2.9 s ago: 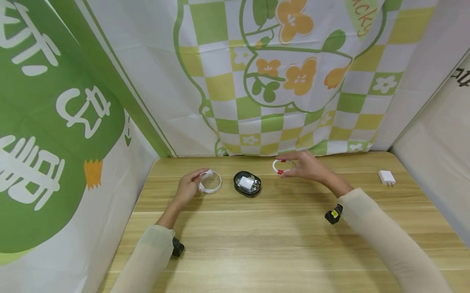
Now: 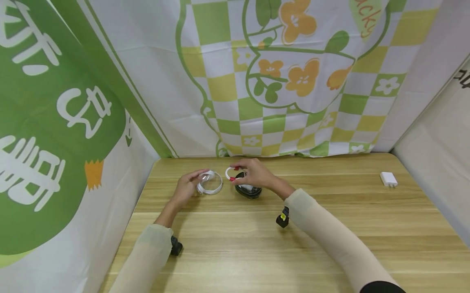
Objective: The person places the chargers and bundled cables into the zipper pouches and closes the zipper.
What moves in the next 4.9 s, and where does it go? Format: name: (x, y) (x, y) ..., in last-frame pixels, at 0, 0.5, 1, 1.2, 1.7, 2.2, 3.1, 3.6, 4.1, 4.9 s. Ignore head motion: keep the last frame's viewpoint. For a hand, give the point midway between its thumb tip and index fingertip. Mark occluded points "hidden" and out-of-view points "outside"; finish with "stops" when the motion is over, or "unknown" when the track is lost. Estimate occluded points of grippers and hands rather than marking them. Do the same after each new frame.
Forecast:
coiled white cable with red connectors: (236, 173) (230, 175) (223, 178) (220, 178) (216, 178) (213, 176) (211, 178) (211, 180) stops
right hand: (225, 174) (220, 176) (213, 178) (211, 179) (207, 178) (204, 177) (203, 179) stops

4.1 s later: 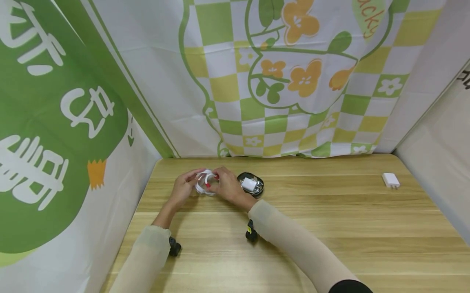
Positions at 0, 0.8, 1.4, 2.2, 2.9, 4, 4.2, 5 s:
right hand: (205, 181) (204, 182) (205, 181) (205, 182) (205, 183) (212, 176) (215, 175) (232, 172)

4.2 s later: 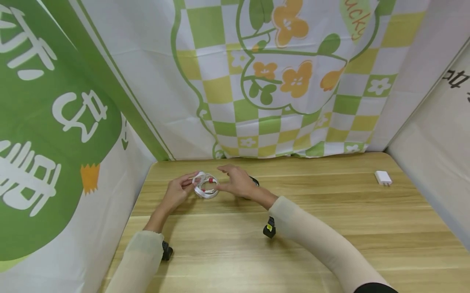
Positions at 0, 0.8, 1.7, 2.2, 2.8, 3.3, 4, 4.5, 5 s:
right hand: (210, 177) (227, 173) (253, 176) (269, 178) (292, 178) (310, 176) (336, 173) (351, 170) (361, 171)

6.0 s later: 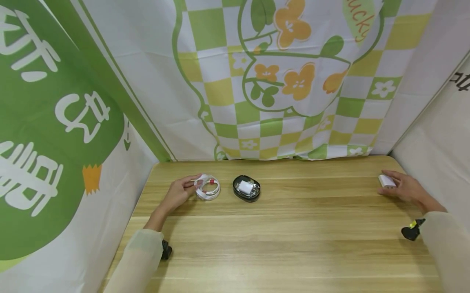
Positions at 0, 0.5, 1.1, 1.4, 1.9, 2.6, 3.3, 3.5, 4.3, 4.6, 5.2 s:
white wall charger: (386, 181) (385, 182) (383, 183) (382, 182) (372, 178) (356, 171) (339, 168) (333, 168) (310, 167) (302, 167) (285, 169)
right hand: (370, 180) (370, 180) (368, 181) (367, 180) (357, 178) (343, 172) (326, 169) (322, 169) (301, 168) (292, 167) (277, 169)

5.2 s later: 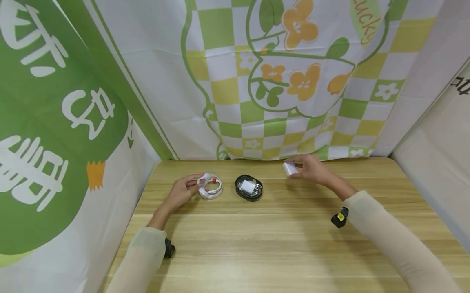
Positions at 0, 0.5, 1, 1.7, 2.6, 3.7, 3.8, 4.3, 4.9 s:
white wall charger: (290, 168) (278, 170) (266, 171) (246, 175) (226, 178) (215, 182) (214, 183) stops
right hand: (279, 169) (267, 172) (256, 173) (236, 176) (216, 180) (204, 183) stops

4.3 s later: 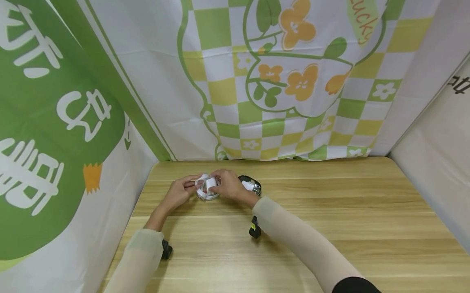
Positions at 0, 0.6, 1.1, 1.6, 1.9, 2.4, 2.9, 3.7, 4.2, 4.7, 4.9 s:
left hand: (197, 180) (196, 180) (200, 178) (199, 176) (201, 174) (204, 174) (206, 176) (204, 179) (199, 183) (200, 182) (204, 182)

